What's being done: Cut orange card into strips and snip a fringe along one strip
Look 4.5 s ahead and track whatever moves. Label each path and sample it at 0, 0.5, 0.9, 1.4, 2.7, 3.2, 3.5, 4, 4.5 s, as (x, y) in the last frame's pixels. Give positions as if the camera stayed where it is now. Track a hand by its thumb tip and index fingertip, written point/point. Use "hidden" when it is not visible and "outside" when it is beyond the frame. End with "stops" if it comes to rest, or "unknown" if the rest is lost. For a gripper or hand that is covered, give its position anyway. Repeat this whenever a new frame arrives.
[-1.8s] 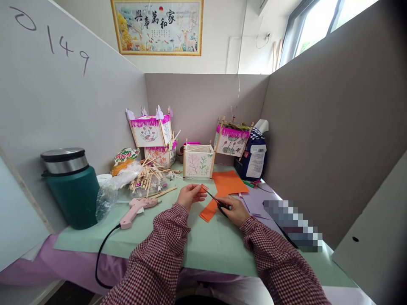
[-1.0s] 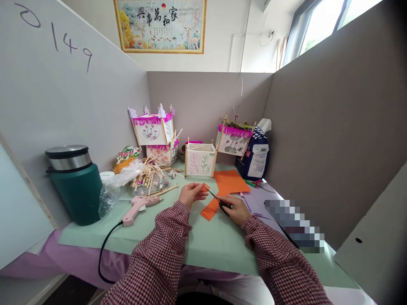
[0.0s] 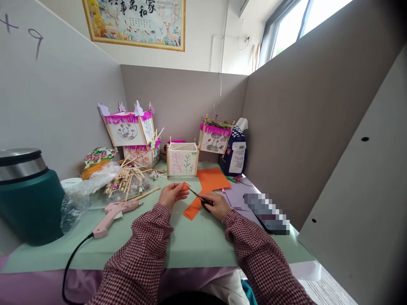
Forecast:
black-handled scissors: (200, 198) (201, 198) (201, 198) (201, 198) (202, 199) (201, 199) (201, 199) (201, 198) (200, 188)
small folded orange card strip: (186, 186) (182, 185) (183, 186) (183, 187) (185, 187) (183, 187) (184, 186) (182, 183) (179, 180)
left hand: (185, 184)/(184, 186) (180, 183)/(179, 184) (182, 184)/(181, 185) (182, 185)/(181, 186) (183, 184)/(182, 186) (183, 183)/(182, 185) (184, 183)/(182, 185) (183, 182)/(181, 183) (178, 181)/(177, 182)
right hand: (205, 204)/(198, 195) (204, 205)/(199, 195) (204, 205)/(200, 195) (204, 206)/(200, 195) (204, 206)/(199, 196) (203, 206)/(198, 197) (203, 205)/(199, 196) (202, 203)/(200, 193) (198, 195)/(198, 184)

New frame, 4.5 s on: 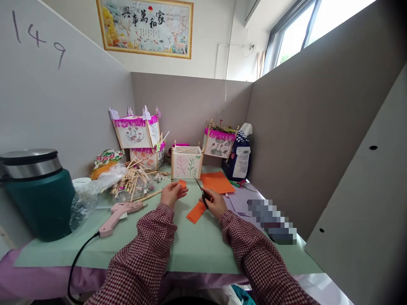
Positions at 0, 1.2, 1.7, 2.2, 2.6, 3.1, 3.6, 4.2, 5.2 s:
black-handled scissors: (203, 192) (200, 201) stops
small folded orange card strip: (182, 184) (188, 190) stops
left hand: (182, 185)/(180, 185) (188, 188)/(186, 190) stops
right hand: (201, 199)/(201, 188) (201, 211)/(199, 200) stops

